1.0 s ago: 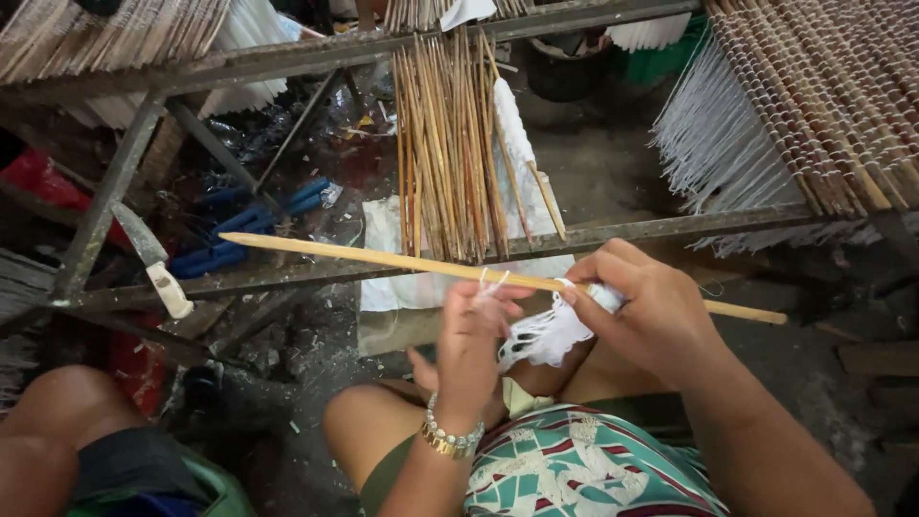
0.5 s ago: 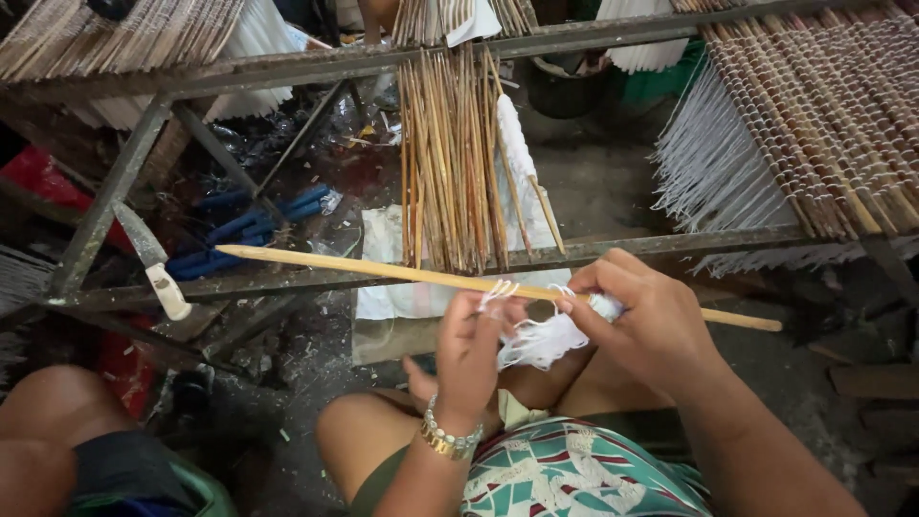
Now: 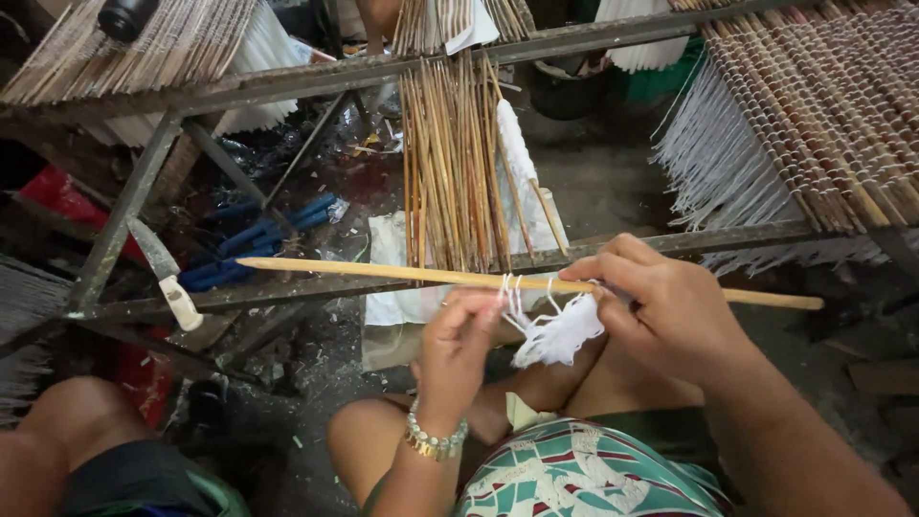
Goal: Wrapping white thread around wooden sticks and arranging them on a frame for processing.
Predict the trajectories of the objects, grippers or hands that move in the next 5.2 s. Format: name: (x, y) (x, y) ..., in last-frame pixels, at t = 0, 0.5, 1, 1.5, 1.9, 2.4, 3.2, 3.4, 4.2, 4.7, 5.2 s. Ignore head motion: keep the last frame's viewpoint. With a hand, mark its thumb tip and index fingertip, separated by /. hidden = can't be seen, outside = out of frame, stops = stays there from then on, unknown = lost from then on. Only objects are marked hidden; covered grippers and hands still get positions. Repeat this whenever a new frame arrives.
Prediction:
long pointed wooden stick: (531, 283) (522, 281) (542, 283) (594, 266) (633, 204) (583, 287) (486, 282) (483, 283) (486, 284) (477, 293) (480, 284)
bundle of white threads: (566, 329) (582, 338) (558, 333) (625, 321) (666, 294) (596, 320) (582, 329) (579, 333) (579, 332) (591, 330) (587, 330)
left hand: (496, 306)/(506, 305) (481, 286)/(487, 294) (442, 274)/(449, 296) (387, 276)/(398, 284) (397, 311)/(422, 333) (561, 292)/(572, 266) (513, 297)/(523, 277) (535, 298)/(555, 298) (541, 313)/(542, 285) (575, 317)/(576, 321) (575, 317)/(578, 314)
right hand: (593, 295)/(572, 280) (583, 295)/(568, 282) (572, 297)/(564, 284) (640, 275)/(638, 262) (705, 220)/(698, 199) (619, 311)/(597, 284) (596, 297)/(594, 287) (598, 294)/(589, 287) (615, 287)/(588, 277) (581, 302)/(595, 293) (586, 296)/(586, 285)

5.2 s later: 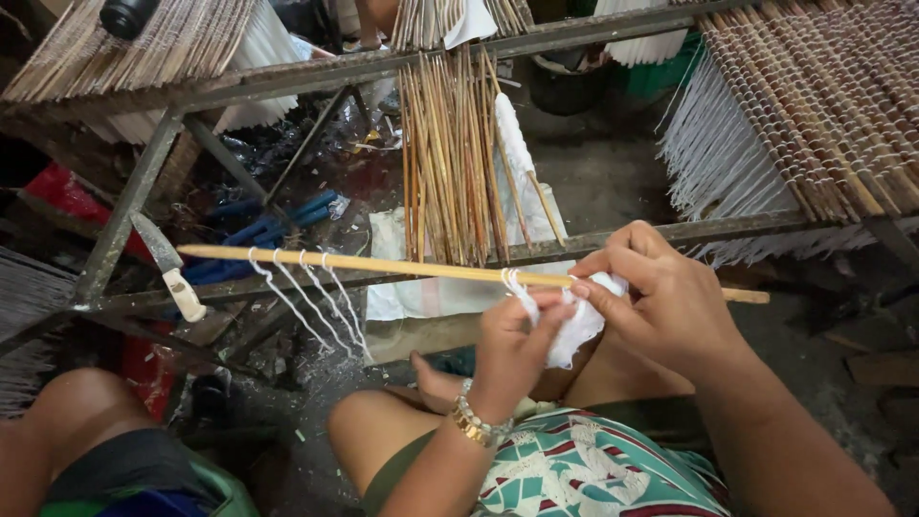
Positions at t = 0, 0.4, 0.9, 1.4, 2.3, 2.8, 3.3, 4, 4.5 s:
long pointed wooden stick: (474, 274) (492, 275) (479, 270) (520, 267) (564, 244) (449, 272) (435, 262) (404, 271) (416, 263)
bundle of white threads: (580, 319) (581, 325) (575, 326) (575, 321) (602, 288) (559, 313) (552, 318) (563, 310) (547, 316)
left hand: (568, 306)/(571, 304) (496, 297)/(506, 291) (475, 287)/(487, 284) (382, 274)/(395, 282) (551, 291)/(560, 297) (549, 296)/(553, 295) (492, 278)/(512, 283) (543, 299)/(559, 295) (482, 280)/(502, 287)
right hand: (579, 285)/(578, 275) (623, 283)/(579, 267) (593, 280)/(575, 270) (605, 284)/(601, 267) (615, 267)/(606, 236) (582, 277)/(578, 268) (582, 272)/(576, 268) (554, 293)/(566, 272) (568, 272)/(565, 267)

